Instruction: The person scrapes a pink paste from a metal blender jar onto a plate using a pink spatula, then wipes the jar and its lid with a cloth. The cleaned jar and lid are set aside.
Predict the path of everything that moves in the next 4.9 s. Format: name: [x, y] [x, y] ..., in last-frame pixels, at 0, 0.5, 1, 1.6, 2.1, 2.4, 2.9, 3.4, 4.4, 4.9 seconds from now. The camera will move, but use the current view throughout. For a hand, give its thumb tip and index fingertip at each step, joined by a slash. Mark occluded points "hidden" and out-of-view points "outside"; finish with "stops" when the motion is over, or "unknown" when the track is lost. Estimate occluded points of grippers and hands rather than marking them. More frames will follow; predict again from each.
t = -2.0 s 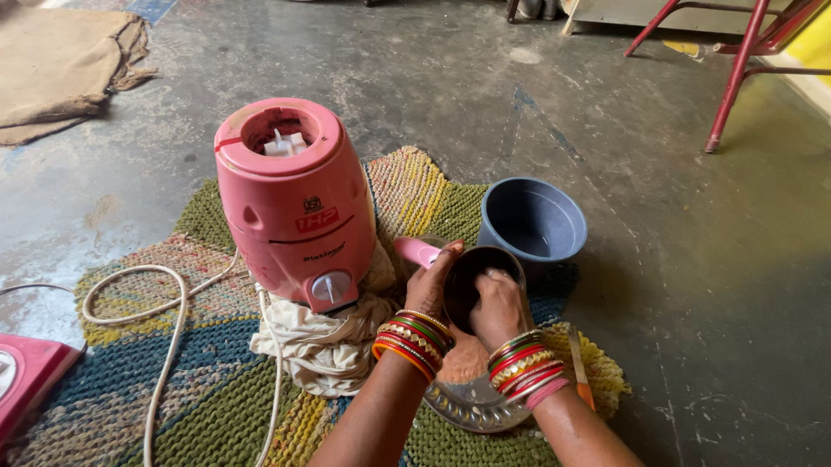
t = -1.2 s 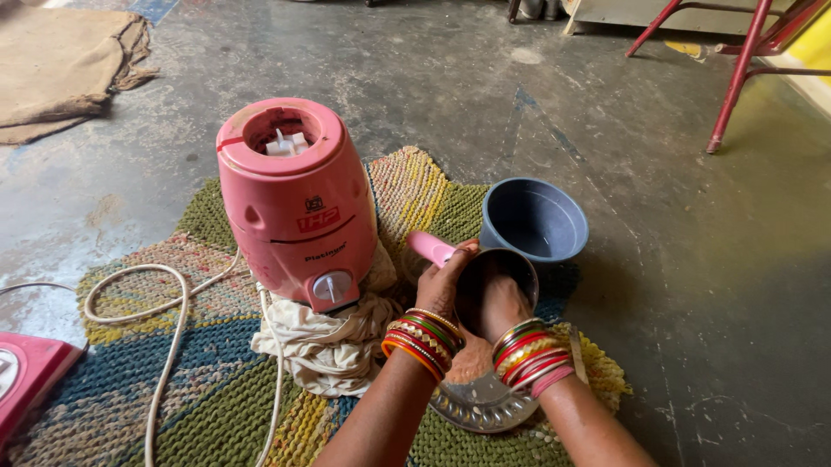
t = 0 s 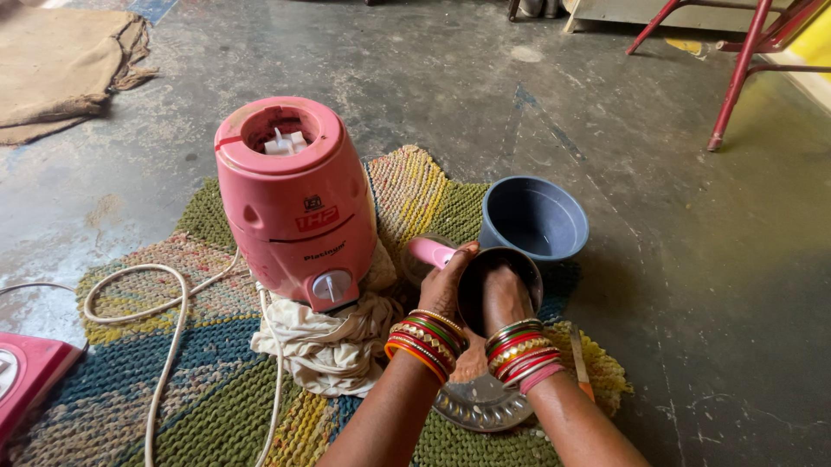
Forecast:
steel blender jar with pink handle: [491, 275] [489, 273] [487, 275] [486, 270] [486, 270] [494, 268] [493, 264] [492, 260] [493, 252] [499, 253]
left hand: [465, 249]/[474, 248] [462, 251]/[471, 246] [463, 253]/[473, 247] [474, 246]/[480, 240] [475, 245]/[482, 238] [476, 242]/[485, 235] [474, 238]/[482, 228] [483, 242]/[486, 233] [477, 233]/[473, 214] [487, 239]/[471, 215]
right hand: [489, 284]/[486, 282] [470, 288]/[473, 272] [487, 297]/[483, 288] [466, 290]/[463, 278] [502, 293]/[495, 289] [493, 300]/[494, 296] [492, 288]/[493, 269] [497, 301]/[490, 294] [499, 299]/[490, 281] [499, 286]/[506, 253]

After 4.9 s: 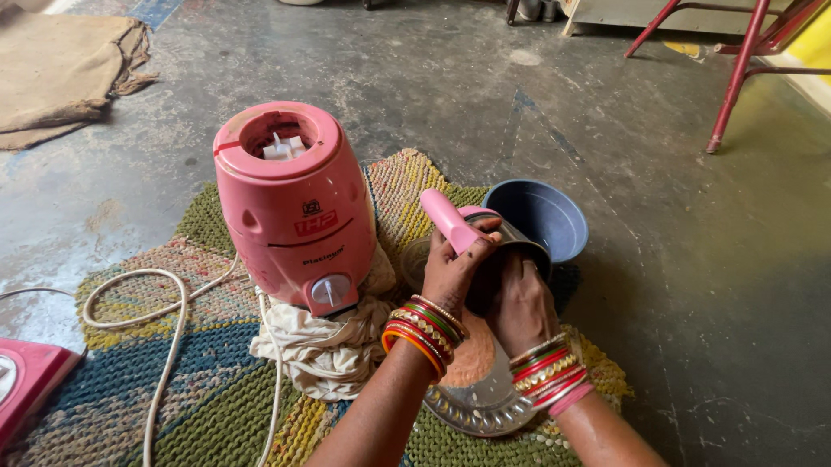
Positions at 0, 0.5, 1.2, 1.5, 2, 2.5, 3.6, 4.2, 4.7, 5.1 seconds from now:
left hand: [488, 240]/[472, 217] [481, 241]/[476, 220] [488, 251]/[485, 235] [486, 247]/[487, 232] [482, 243]/[484, 228] [481, 241]/[485, 225] [481, 241]/[487, 225] [474, 239]/[478, 222] stops
right hand: [501, 288]/[508, 254] [492, 302]/[483, 284] [496, 269]/[489, 268] [501, 264]/[496, 271] [492, 312]/[489, 301] [493, 309]/[485, 306] [481, 278]/[497, 256] [471, 296]/[474, 281] [473, 288]/[489, 249] [474, 290]/[485, 257]

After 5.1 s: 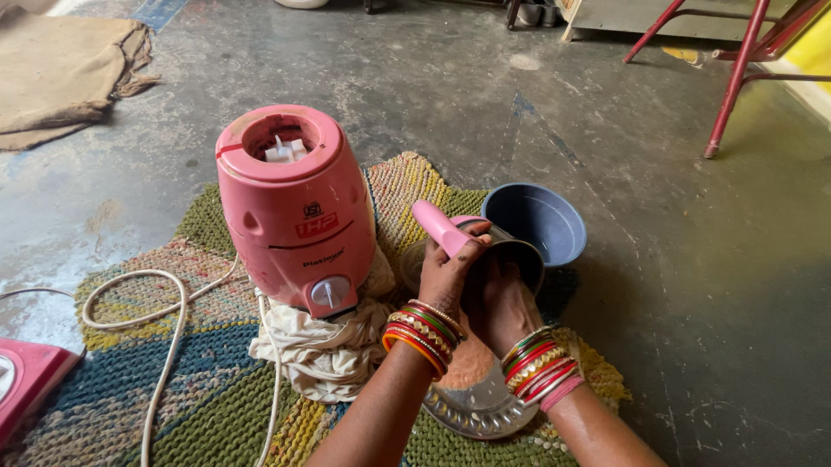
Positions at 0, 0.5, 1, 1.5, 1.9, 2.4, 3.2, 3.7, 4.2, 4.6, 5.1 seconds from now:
right hand: [474, 293]/[485, 259] [482, 306]/[478, 281] [488, 307]/[480, 300] [493, 306]/[488, 305] [501, 300]/[488, 289] [504, 306]/[485, 299] [499, 296]/[481, 286] [503, 308]/[488, 304] [493, 309]/[478, 301] [505, 299]/[489, 294] [502, 305]/[481, 299]

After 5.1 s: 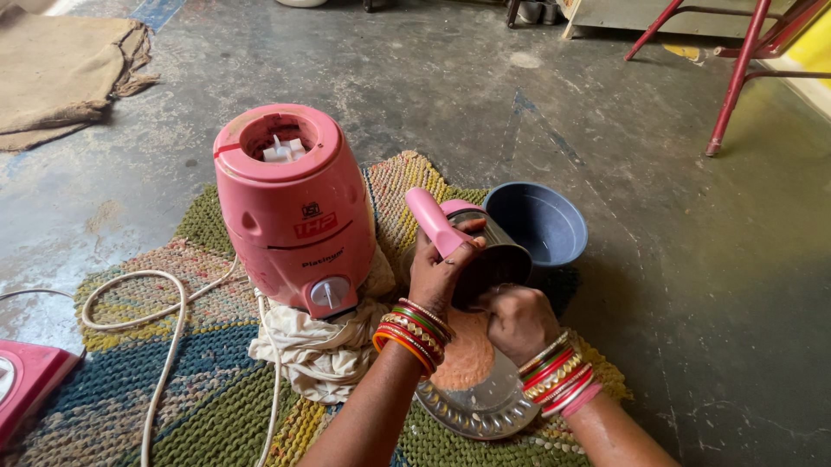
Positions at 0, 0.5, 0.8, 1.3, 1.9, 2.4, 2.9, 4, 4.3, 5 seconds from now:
left hand: [478, 245]/[469, 224] [482, 245]/[476, 228] [478, 243]/[469, 223] [484, 243]/[473, 224] [484, 242]/[471, 221] [479, 242]/[471, 223] [481, 245]/[475, 226] [488, 242]/[488, 230] [489, 245]/[487, 232] [466, 238]/[468, 223]
right hand: [499, 305]/[479, 299] [487, 298]/[481, 297] [498, 306]/[480, 299] [483, 307]/[484, 311] [494, 296]/[491, 302] [496, 298]/[480, 294] [493, 283]/[482, 289] [493, 289]/[493, 296] [494, 294]/[488, 297] [508, 312]/[493, 311]

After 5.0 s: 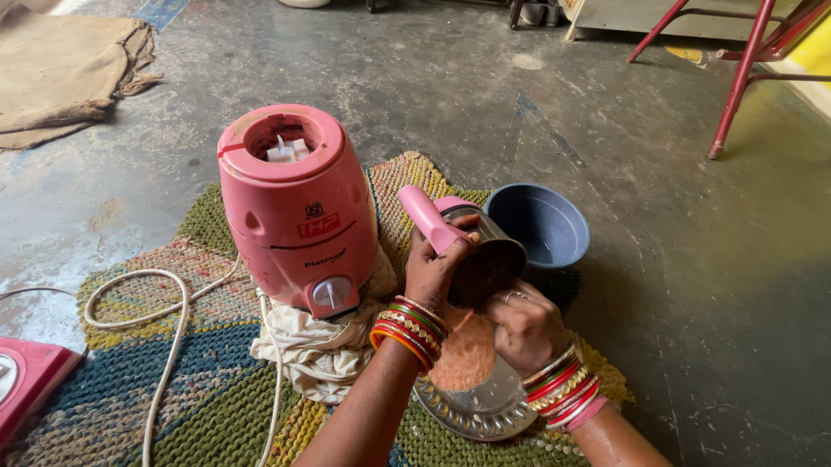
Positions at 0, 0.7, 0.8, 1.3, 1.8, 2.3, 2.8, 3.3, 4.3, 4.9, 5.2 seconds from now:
steel blender jar with pink handle: [483, 249] [493, 250] [489, 249] [498, 251] [495, 250] [497, 251] [488, 250] [493, 250] [506, 263] stops
left hand: [470, 239]/[471, 224] [485, 243]/[474, 225] [480, 243]/[478, 231] [490, 247]/[483, 231] [488, 247]/[478, 228] [490, 249]/[490, 236] [480, 244]/[478, 233] [487, 247]/[482, 231] [499, 260]/[480, 229] [491, 257]/[493, 246] [494, 252]/[491, 237]
right hand: [511, 313]/[495, 312] [500, 305]/[478, 299] [508, 315]/[489, 304] [482, 302]/[480, 302] [491, 306]/[479, 305] [489, 309]/[480, 306] [518, 321]/[487, 312] [499, 316]/[483, 310] [492, 318]/[479, 306] [494, 302]/[497, 286] [475, 283]/[483, 264]

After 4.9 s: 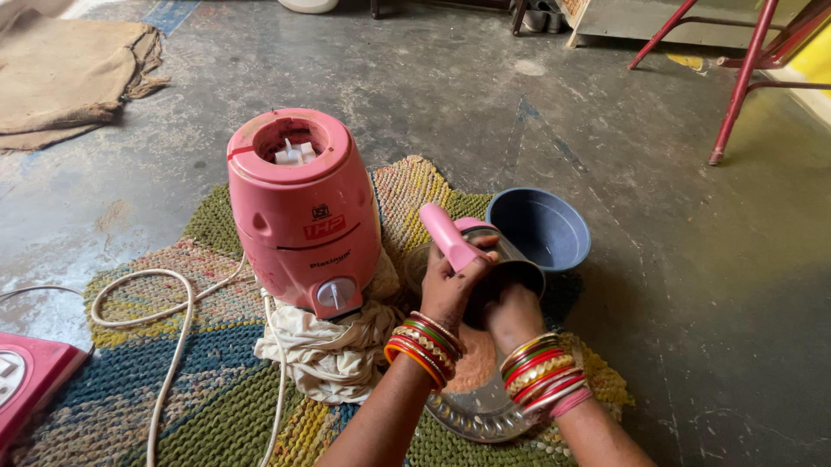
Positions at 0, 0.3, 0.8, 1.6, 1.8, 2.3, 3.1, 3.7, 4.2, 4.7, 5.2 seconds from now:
left hand: [489, 258]/[491, 247] [493, 254]/[490, 238] [487, 255]/[490, 245] [481, 251]/[487, 242] [491, 258]/[487, 242] [503, 262]/[504, 249] [496, 257]/[502, 244] [483, 249]/[479, 231] [493, 246]/[475, 223] [503, 248]/[497, 229] [498, 252]/[479, 227]
right hand: [493, 302]/[496, 287] [475, 284]/[482, 265] [490, 300]/[482, 285] [493, 310]/[491, 286] [490, 309]/[492, 282] [507, 289]/[504, 292] [513, 280]/[506, 278] [489, 310]/[486, 293] [472, 301]/[477, 306] [485, 293]/[489, 310] [481, 303]/[486, 300]

